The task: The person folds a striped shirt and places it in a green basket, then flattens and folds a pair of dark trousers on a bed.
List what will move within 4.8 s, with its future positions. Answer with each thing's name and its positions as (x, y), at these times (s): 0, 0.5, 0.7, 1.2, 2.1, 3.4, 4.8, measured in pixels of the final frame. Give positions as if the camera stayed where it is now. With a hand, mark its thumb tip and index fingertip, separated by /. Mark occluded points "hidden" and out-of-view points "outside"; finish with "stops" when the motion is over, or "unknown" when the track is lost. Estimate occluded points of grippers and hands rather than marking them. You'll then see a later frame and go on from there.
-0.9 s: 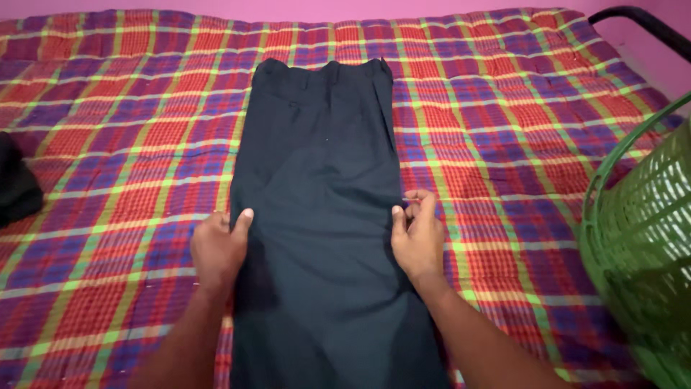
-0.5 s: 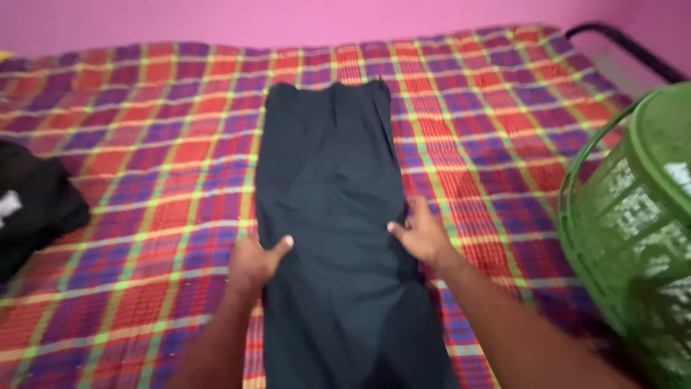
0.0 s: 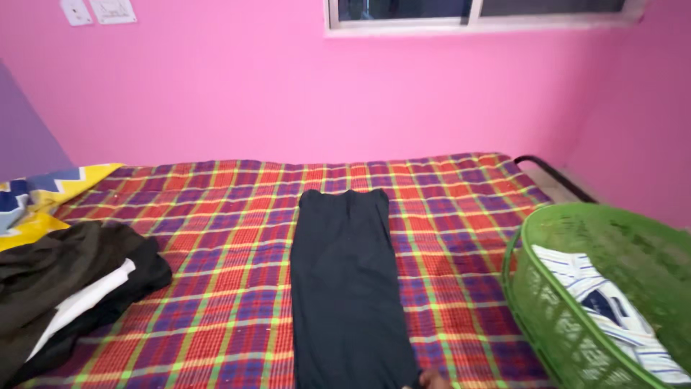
dark navy trousers: (348, 303) (350, 319) (351, 326) (354, 342) (351, 334) (358, 340) (362, 369)
left hand: (324, 375)/(296, 384) outside outside outside outside outside outside
right hand: (401, 372)/(426, 352) outside outside outside outside outside outside

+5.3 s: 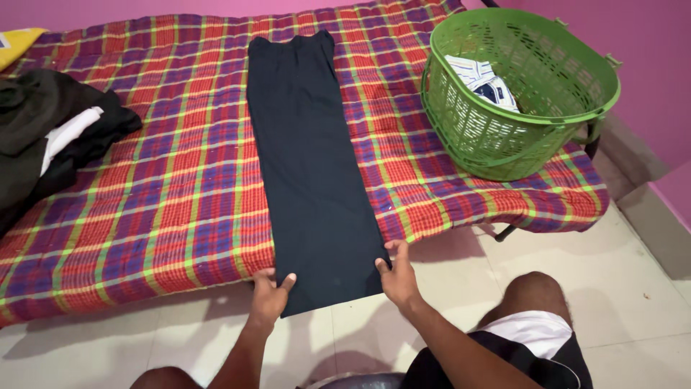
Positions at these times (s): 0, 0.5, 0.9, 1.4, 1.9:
left hand: (294, 276)/(283, 272) (272, 286)/(290, 274) (285, 297)/(293, 282) (287, 283)/(292, 283) (294, 279)/(302, 284)
right hand: (380, 261)/(391, 247) (390, 269)/(368, 259) (385, 264)/(370, 260) (382, 268)/(381, 271) (384, 272)/(384, 273)

